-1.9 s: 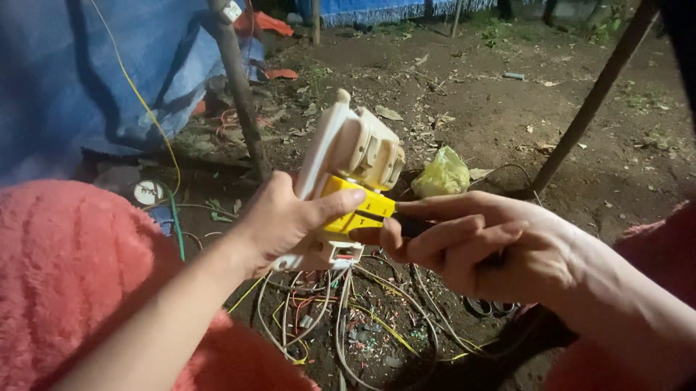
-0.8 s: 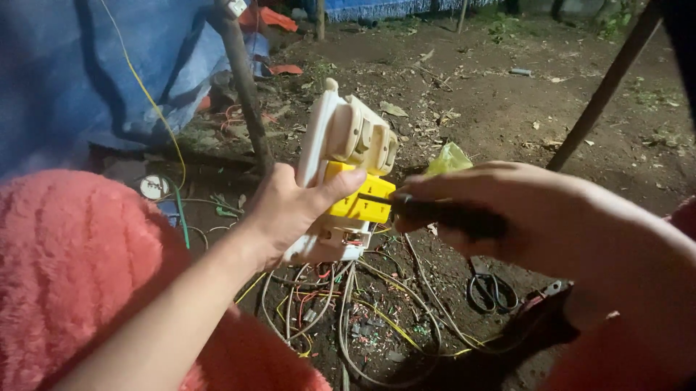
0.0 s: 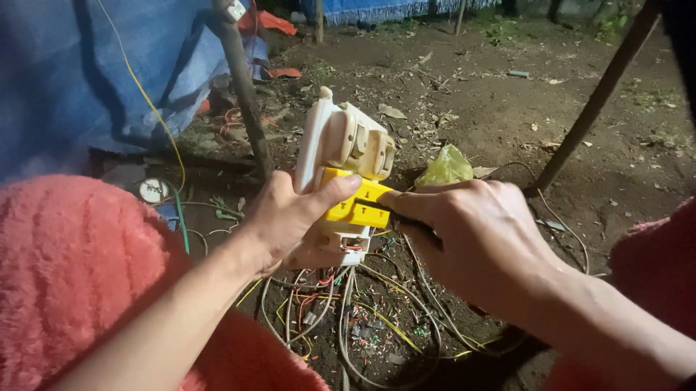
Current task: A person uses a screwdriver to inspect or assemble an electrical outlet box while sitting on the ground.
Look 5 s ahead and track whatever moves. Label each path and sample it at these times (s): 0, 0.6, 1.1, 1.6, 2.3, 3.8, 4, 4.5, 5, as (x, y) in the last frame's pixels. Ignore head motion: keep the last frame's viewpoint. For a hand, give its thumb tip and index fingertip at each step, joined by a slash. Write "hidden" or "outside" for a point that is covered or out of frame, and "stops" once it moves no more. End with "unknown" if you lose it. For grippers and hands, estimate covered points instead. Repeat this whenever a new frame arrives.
white electrical board with yellow outlet and switches: (345, 187) (325, 156) (321, 150) (323, 155) (325, 159) (340, 205) (340, 210) (344, 198) (334, 189)
black screwdriver: (413, 219) (413, 182) (396, 200) (409, 181) (389, 192) (399, 249) (399, 243) (430, 230) (406, 222)
left hand: (351, 189)/(344, 202) (312, 131)/(319, 113) (311, 129)/(322, 131) (316, 137)/(325, 133) (324, 145)/(329, 149) (349, 217)/(344, 213) (351, 216)/(347, 215) (354, 205)/(356, 190) (345, 198)/(349, 189)
right hand: (416, 220)/(387, 205) (407, 200)/(380, 166) (393, 217)/(366, 183) (416, 199)/(384, 159) (386, 214)/(360, 194) (400, 267)/(382, 250) (408, 236)/(385, 226) (423, 214)/(392, 247) (409, 215)/(393, 234)

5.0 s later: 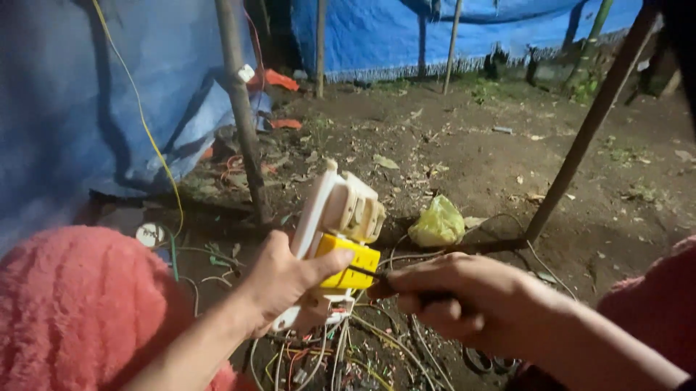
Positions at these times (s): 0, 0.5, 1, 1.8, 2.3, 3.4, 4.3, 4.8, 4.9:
white electrical board with yellow outlet and switches: (335, 252) (333, 257) (330, 232) (341, 224) (341, 243) (336, 235) (344, 256) (346, 251) (347, 245)
black screwdriver: (402, 286) (389, 283) (391, 256) (403, 270) (391, 276) (389, 257) (401, 276) (403, 292) (398, 285)
left hand: (346, 263)/(348, 250) (344, 264)/(342, 263) (342, 229)/(331, 235) (353, 237)/(335, 247) (357, 253)/(346, 253) (344, 226)/(343, 223) (356, 261)/(353, 256) (361, 262)/(353, 252) (361, 256)/(357, 242)
right hand: (405, 279)/(390, 296) (399, 295)/(374, 273) (395, 276)/(380, 255) (398, 267)/(381, 276) (400, 274)/(386, 273) (395, 265)/(382, 258) (394, 290)/(381, 286) (417, 289)/(394, 289) (415, 288)/(389, 287)

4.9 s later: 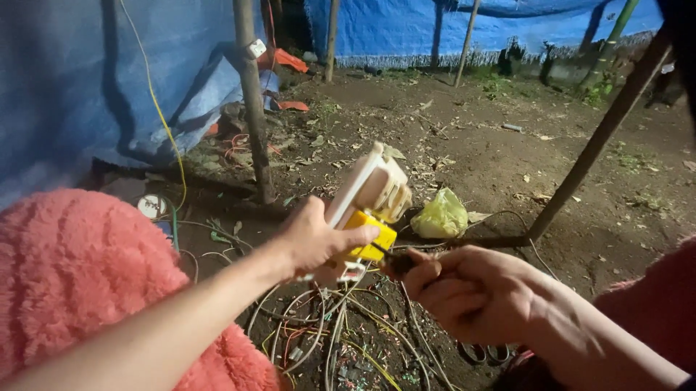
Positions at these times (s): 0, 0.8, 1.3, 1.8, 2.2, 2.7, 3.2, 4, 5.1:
white electrical board with yellow outlet and switches: (359, 223) (311, 153) (306, 153) (304, 154) (307, 155) (316, 160) (335, 179) (350, 227) (348, 237)
black screwdriver: (408, 265) (412, 236) (415, 247) (420, 246) (425, 248) (410, 216) (405, 217) (411, 238) (404, 262)
left hand: (373, 234)/(368, 220) (301, 134)/(307, 132) (284, 125)/(303, 122) (265, 126)/(285, 122) (277, 126)/(300, 124) (293, 137)/(308, 128) (321, 164)/(329, 155) (356, 220)/(357, 214) (359, 244)/(350, 241)
right hand: (424, 269)/(398, 267) (416, 216)/(407, 244) (416, 240)/(408, 249) (422, 240)/(413, 245) (414, 243)/(414, 255) (409, 234)/(401, 175) (406, 236)/(402, 207) (420, 236)/(400, 230) (391, 279)/(383, 273)

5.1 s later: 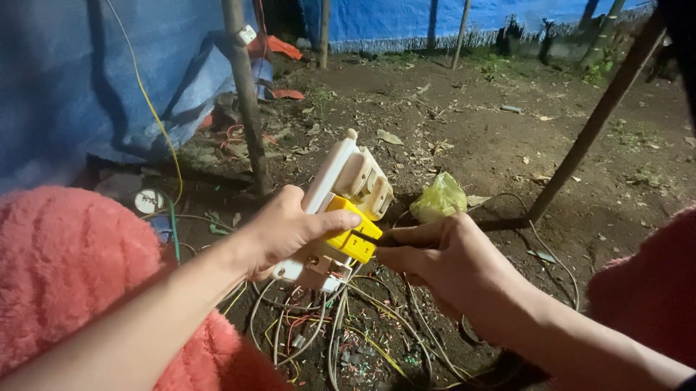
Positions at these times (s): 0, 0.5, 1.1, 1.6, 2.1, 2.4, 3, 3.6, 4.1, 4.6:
white electrical board with yellow outlet and switches: (339, 219) (345, 201) (246, 110) (295, 132) (323, 146) (326, 149) (316, 151) (321, 156) (330, 183) (333, 194)
black screwdriver: (397, 242) (401, 233) (417, 242) (439, 218) (442, 209) (441, 211) (430, 210) (403, 193) (406, 206) (404, 218)
left hand: (351, 225)/(342, 224) (357, 213)/(352, 200) (210, 88)/(238, 74) (252, 107)/(281, 88) (275, 123)/(313, 116) (300, 147)/(322, 146) (296, 151)/(317, 142) (309, 166)/(326, 152) (333, 198)/(344, 170) (334, 210)/(342, 198)
right hand: (384, 259)/(376, 254) (385, 248)/(377, 241) (401, 215)/(393, 242) (400, 202)/(405, 234) (402, 210)/(395, 219) (396, 213)/(390, 214) (405, 219)/(395, 230) (394, 209)/(410, 186) (409, 203)/(404, 209) (400, 228)/(396, 216)

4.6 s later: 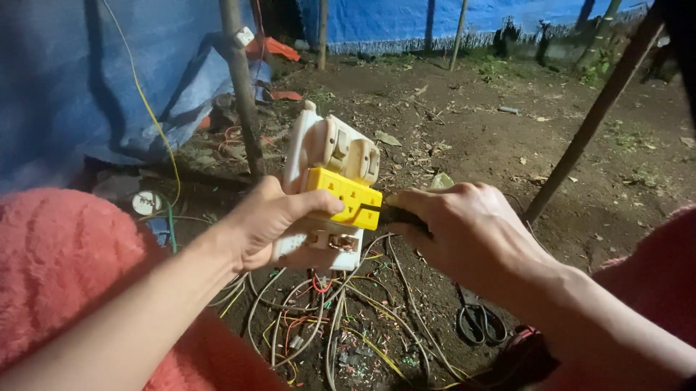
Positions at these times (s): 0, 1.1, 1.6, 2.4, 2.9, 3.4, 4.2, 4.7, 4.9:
white electrical board with yellow outlet and switches: (332, 193) (335, 184) (332, 183) (338, 173) (303, 150) (308, 145) (314, 147) stops
black screwdriver: (402, 216) (408, 220) (400, 200) (407, 224) (404, 218) (394, 226) (397, 214) stops
left hand: (333, 208)/(340, 197) (339, 200)/(334, 195) (339, 204)/(339, 193) (342, 205)/(334, 186) (294, 139)/(314, 134) (289, 128)/(306, 121) (282, 126)/(307, 124) (288, 126)/(309, 119) (291, 131)/(307, 123)
right hand: (399, 226)/(394, 214) (402, 223)/(403, 234) (411, 201)/(409, 206) (411, 222)/(395, 234) (396, 200)/(386, 230) (380, 221)/(383, 247) (386, 206)/(372, 230) (379, 208)/(369, 235) (382, 205)/(363, 228)

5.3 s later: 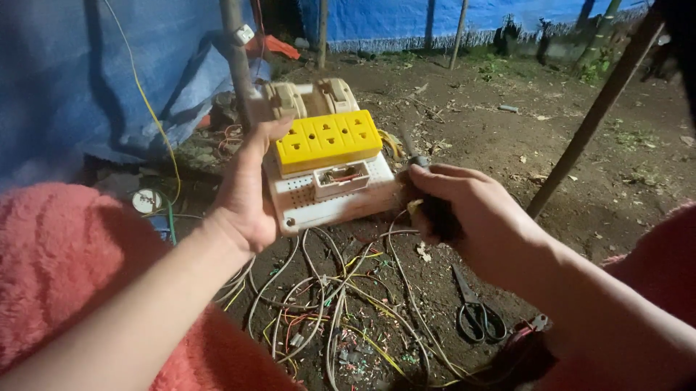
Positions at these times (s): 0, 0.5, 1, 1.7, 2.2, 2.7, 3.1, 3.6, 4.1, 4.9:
white electrical board with yellow outlet and switches: (323, 150) (332, 156) (331, 164) (332, 192) (337, 201) (336, 211) (336, 217) (335, 218) (338, 208) (320, 180)
black screwdriver: (428, 190) (408, 180) (391, 190) (392, 204) (395, 214) (388, 233) (386, 242) (388, 240) (392, 245) (375, 199)
left hand: (283, 127)/(311, 120) (311, 136)/(343, 132) (321, 147)/(342, 138) (325, 179)/(336, 189) (334, 189)/(341, 199) (339, 209)/(340, 206) (343, 218)/(346, 206) (342, 218)/(346, 212) (345, 213)/(339, 203) (321, 156)/(342, 167)
right hand: (420, 170)/(405, 185) (395, 190)/(393, 205) (388, 207)/(375, 197) (405, 216)/(381, 192) (404, 221)/(380, 198) (389, 235)/(383, 218) (394, 261)/(384, 250) (378, 253)/(374, 245) (391, 226)/(374, 244) (384, 206)/(403, 212)

